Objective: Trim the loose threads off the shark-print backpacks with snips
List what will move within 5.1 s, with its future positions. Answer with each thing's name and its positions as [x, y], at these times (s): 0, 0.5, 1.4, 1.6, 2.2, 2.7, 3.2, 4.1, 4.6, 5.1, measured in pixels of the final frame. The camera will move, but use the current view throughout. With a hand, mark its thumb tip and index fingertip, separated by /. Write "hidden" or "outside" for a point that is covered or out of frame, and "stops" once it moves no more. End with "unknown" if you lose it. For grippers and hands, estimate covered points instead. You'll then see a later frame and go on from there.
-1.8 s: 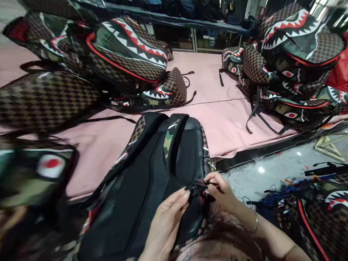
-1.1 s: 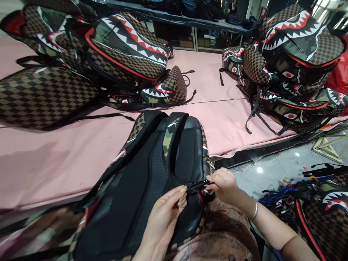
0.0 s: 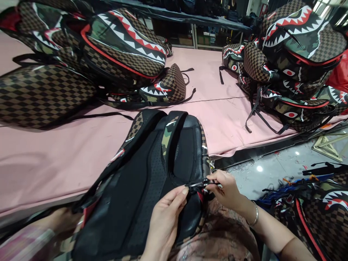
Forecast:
checkered shark-print backpack: [150, 186] [147, 186] [150, 184] [150, 184] [150, 183] [151, 182] [152, 181] [151, 185] [154, 187] [147, 193]
thread snips with red ribbon: [203, 183] [201, 185] [210, 182] [211, 183] [208, 190] [208, 191] [208, 179] [210, 200] [226, 184] [223, 203]
left hand: [189, 190]/[188, 189] [193, 191]/[191, 187] [194, 193]/[192, 188] [192, 193]/[189, 188] [193, 193]/[191, 188] [192, 193]/[189, 187] [194, 193]/[193, 187] [185, 183]/[189, 187] [224, 225]/[238, 228] [156, 214]/[162, 208]
right hand: [207, 186]/[205, 183] [204, 190]/[206, 188] [209, 182]/[209, 186] [211, 184]/[210, 186] [209, 186]/[212, 190] [210, 185]/[214, 189] [202, 188]/[201, 178] [209, 206]/[207, 205] [212, 196]/[218, 201] [214, 212]/[218, 206]

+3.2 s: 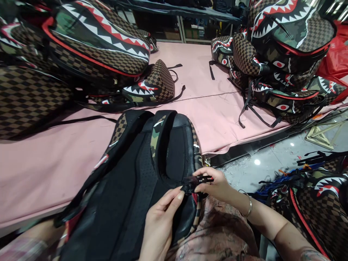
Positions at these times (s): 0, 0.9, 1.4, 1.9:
checkered shark-print backpack: [138, 187] [137, 191] [138, 195] [130, 201]
thread snips with red ribbon: [200, 179] [204, 200] [218, 183] [216, 202]
left hand: [185, 195]/[184, 189] [175, 186]/[180, 189] [217, 225]/[230, 226] [140, 222]/[151, 214]
right hand: [193, 189]/[193, 179] [203, 205]/[201, 204] [203, 197]/[211, 201] [208, 211]/[211, 205]

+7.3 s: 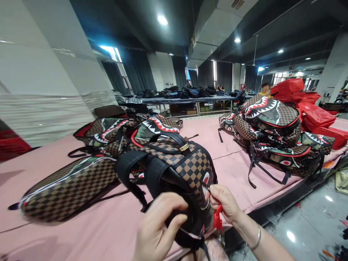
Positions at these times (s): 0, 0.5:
thread snips with red ribbon: [208, 189] [205, 170]
left hand: [185, 210]/[187, 208] [179, 155]/[179, 160]
right hand: [211, 187]/[207, 199] [198, 170]/[200, 168]

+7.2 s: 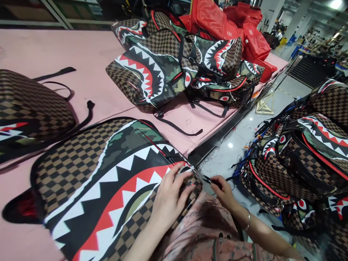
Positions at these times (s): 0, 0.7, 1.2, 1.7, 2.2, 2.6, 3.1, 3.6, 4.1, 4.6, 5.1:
checkered shark-print backpack: [114, 192] [124, 191] [125, 191] [121, 194] [119, 199] [113, 203] [107, 209] [99, 215] [97, 217] [101, 216] [110, 204]
thread snips with red ribbon: [211, 181] [205, 183] [206, 181] [199, 182] [189, 191] [193, 194] [197, 209] [188, 206] [205, 180] [204, 174] [200, 176]
left hand: [191, 184]/[191, 171] [195, 180]/[194, 183] [173, 188]/[173, 182] [176, 202]/[177, 206] [173, 204]/[176, 208] [172, 203]/[176, 210] [171, 203]/[173, 212] [167, 204]/[173, 212] [179, 238]/[185, 218] [173, 207]/[180, 204] [182, 183]/[187, 185]
right hand: [212, 185]/[211, 182] [207, 186]/[204, 183] [210, 183]/[207, 180] [205, 178]/[202, 179] [196, 186]/[192, 190] [201, 189]/[196, 188] [195, 214]/[194, 206] [189, 216]/[187, 210] [208, 180]/[206, 177] [205, 174]/[204, 174] [200, 178]/[199, 178]

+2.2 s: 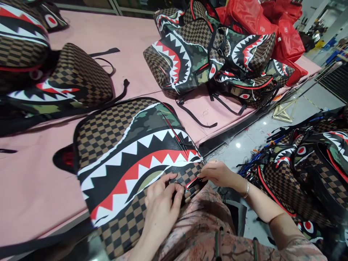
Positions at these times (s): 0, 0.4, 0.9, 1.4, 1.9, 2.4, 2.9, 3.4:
checkered shark-print backpack: [136, 170] [131, 173] [125, 177] [118, 180] [117, 182] [120, 182] [128, 173] [129, 175]
thread snips with red ribbon: [196, 181] [199, 184] [200, 199] [193, 195] [212, 173] [212, 167] [209, 168] [207, 168]
left hand: [181, 188]/[182, 193] [179, 187]/[181, 195] [178, 187]/[179, 197] [175, 187]/[179, 196] [181, 223]/[189, 205] [180, 191]/[186, 190] [191, 171]/[195, 174] [188, 175]/[196, 175]
right hand: [204, 177]/[199, 180] [208, 181]/[203, 179] [198, 205]/[198, 197] [192, 204]/[191, 198] [215, 174]/[214, 171] [213, 168]/[213, 167] [209, 170]/[207, 170] [209, 169]/[208, 168]

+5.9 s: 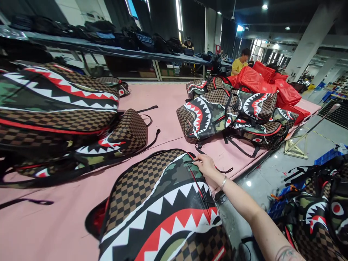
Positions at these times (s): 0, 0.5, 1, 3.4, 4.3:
checkered shark-print backpack: [163, 214] [168, 213] [173, 212] [150, 235] [151, 253]
thread snips with red ribbon: hidden [217, 180] [217, 185] outside outside
right hand: [195, 162]/[195, 161] [218, 181]/[216, 185] [217, 187]/[215, 188] outside outside

